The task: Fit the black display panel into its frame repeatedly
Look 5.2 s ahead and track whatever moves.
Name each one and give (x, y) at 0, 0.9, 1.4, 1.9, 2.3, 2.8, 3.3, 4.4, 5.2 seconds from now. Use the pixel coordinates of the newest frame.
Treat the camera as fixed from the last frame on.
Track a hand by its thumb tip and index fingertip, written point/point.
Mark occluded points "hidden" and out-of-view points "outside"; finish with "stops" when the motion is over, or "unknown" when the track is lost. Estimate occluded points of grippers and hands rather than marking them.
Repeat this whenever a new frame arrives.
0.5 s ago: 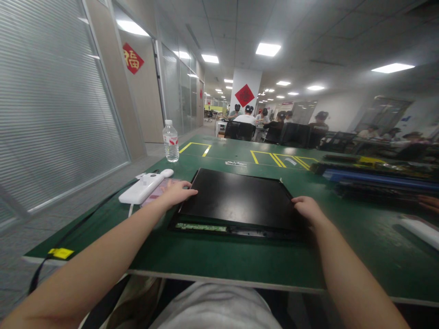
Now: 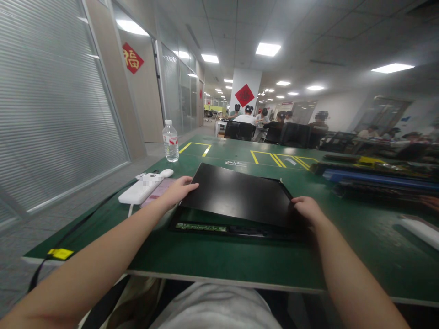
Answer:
black display panel: (240, 193) (242, 177) (284, 170) (322, 184) (325, 186) (319, 188) (313, 188) (290, 169) (264, 171)
left hand: (200, 185)/(197, 184) (185, 168)/(188, 165) (178, 171)/(179, 180) (180, 174)/(177, 182) (183, 176)/(179, 181) (186, 178)/(182, 183) (187, 182)/(186, 184) (191, 183)/(191, 182) (184, 181)/(188, 179)
right hand: (296, 209)/(290, 202) (300, 184)/(293, 184) (322, 183)/(320, 182) (338, 189)/(342, 192) (333, 192)/(343, 192) (324, 198)/(332, 197) (317, 199)/(324, 198) (319, 184)/(321, 181) (313, 183)/(311, 178)

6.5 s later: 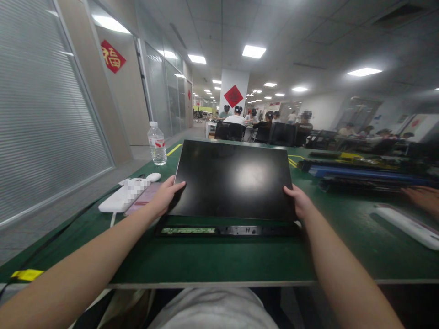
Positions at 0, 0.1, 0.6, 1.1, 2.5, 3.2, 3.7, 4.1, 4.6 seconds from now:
black display panel: (235, 178) (234, 180) (234, 185) (232, 188) stops
left hand: (188, 184)/(186, 181) (188, 185)/(186, 182) (191, 188)/(186, 181) (191, 190)/(186, 183) (192, 192)/(185, 183) stops
right hand: (281, 190)/(281, 182) (281, 190)/(281, 183) (280, 191)/(279, 186) (278, 192)/(276, 193) stops

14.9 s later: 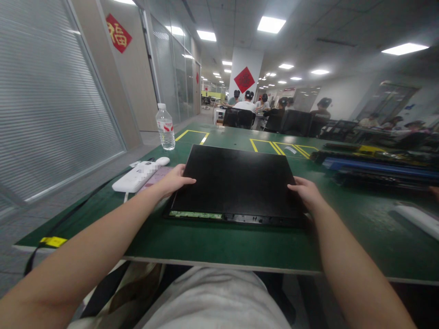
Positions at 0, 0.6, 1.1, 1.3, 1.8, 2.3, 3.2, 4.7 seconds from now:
black display panel: (239, 180) (238, 182) (238, 185) (237, 186) stops
right hand: (286, 187)/(286, 178) (284, 185)/(285, 176) (284, 188)/(284, 181) (284, 188)/(284, 182) (285, 189)/(284, 184) (284, 190)/(285, 183) (283, 189)/(285, 184) (287, 194)/(285, 190)

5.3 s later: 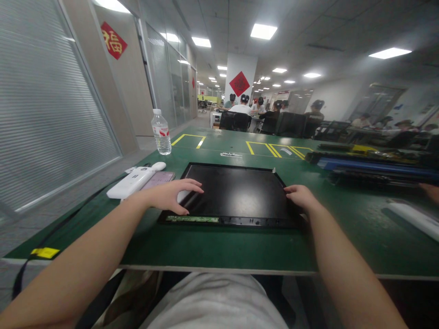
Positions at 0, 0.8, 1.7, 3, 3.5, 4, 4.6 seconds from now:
left hand: (187, 213)/(203, 195) (185, 188)/(193, 184) (178, 186)/(191, 178) (178, 188)/(191, 181) (183, 184)/(190, 170) (186, 177)/(185, 167) (187, 179)/(192, 171)

